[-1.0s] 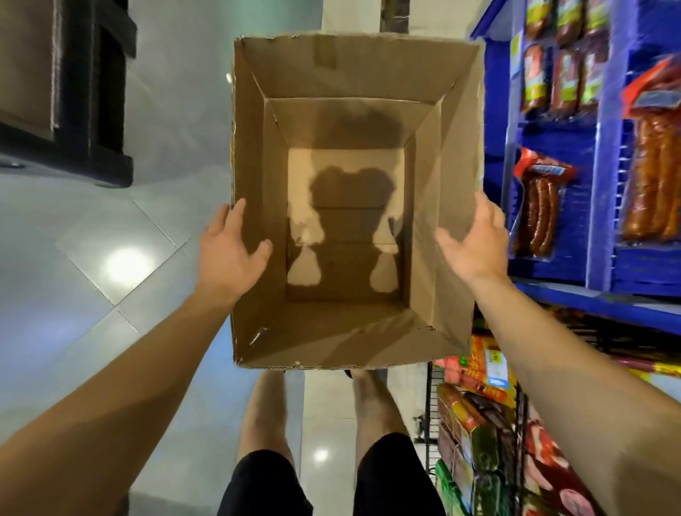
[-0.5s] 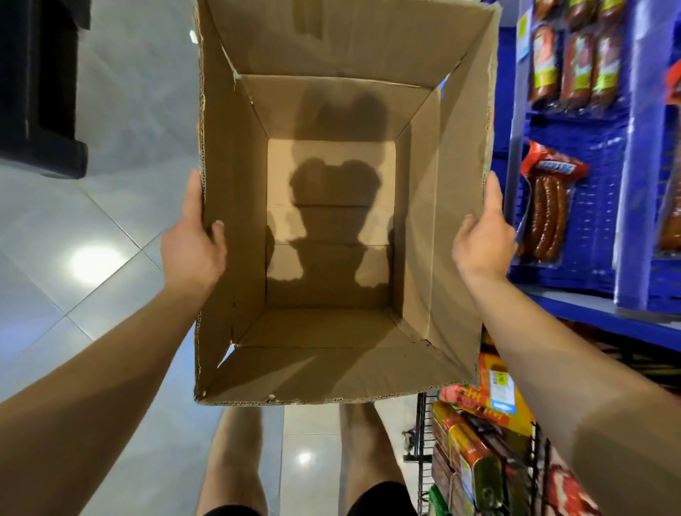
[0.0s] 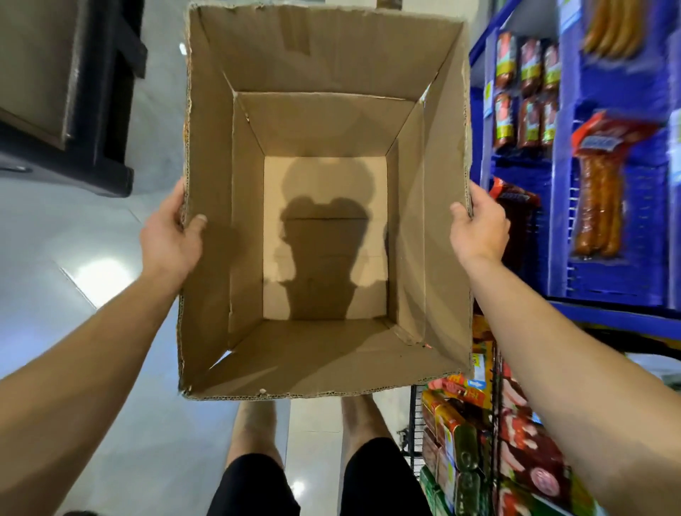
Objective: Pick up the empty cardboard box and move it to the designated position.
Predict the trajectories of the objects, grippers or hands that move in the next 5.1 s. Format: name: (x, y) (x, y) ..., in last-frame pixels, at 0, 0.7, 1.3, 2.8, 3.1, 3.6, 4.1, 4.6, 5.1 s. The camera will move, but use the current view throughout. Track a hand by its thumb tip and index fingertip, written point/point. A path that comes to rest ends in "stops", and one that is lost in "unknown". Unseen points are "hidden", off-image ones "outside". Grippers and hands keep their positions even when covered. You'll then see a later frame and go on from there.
open brown cardboard box: (326, 213) outside outside outside outside outside outside outside outside
left hand: (200, 217)/(187, 174) outside outside outside outside outside outside outside outside
right hand: (457, 202)/(467, 180) outside outside outside outside outside outside outside outside

